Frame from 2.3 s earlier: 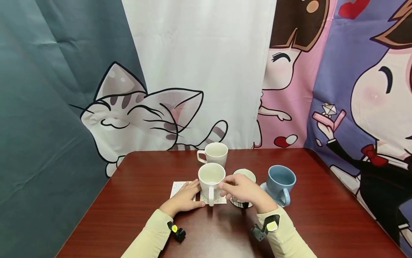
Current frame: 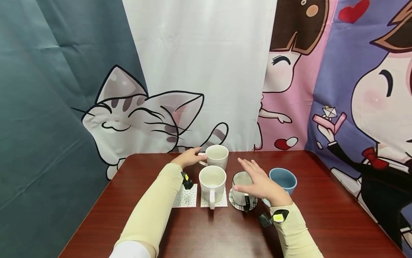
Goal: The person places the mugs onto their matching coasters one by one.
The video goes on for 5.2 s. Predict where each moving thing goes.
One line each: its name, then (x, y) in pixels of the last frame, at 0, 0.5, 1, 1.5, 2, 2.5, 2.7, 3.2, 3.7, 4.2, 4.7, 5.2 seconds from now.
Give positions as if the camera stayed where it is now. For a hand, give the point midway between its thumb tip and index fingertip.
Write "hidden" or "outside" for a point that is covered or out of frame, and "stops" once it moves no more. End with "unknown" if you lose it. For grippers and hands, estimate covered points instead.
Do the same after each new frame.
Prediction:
white ceramic mug: (216, 156) (217, 156) (215, 155) (210, 155) (209, 154) (202, 152) (193, 151) (181, 149) (174, 156) (171, 166) (172, 174) (176, 176)
left hand: (204, 152) (208, 158) (206, 163) (205, 165) (204, 164) (203, 158) (196, 156) (185, 156) (176, 165) (172, 177) (172, 184) (175, 188)
right hand: (236, 174) (234, 175) (235, 174) (235, 174) (235, 173) (234, 173) (232, 173) (215, 181) (193, 199) (185, 211) (189, 216) (188, 217)

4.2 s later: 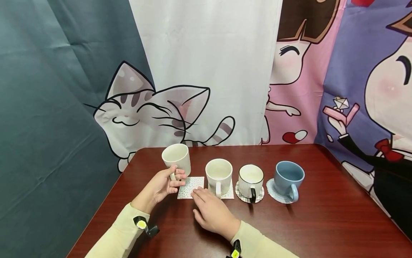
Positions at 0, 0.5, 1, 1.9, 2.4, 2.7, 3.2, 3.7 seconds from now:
white ceramic mug: (177, 159) (178, 167) (181, 169) (186, 174) stops
left hand: (179, 170) (179, 177) (182, 180) (188, 187) (189, 189) (189, 190) (190, 193) (184, 191)
right hand: (191, 203) (195, 207) (195, 208) (195, 208) (195, 208) (195, 208) (195, 209) (196, 222)

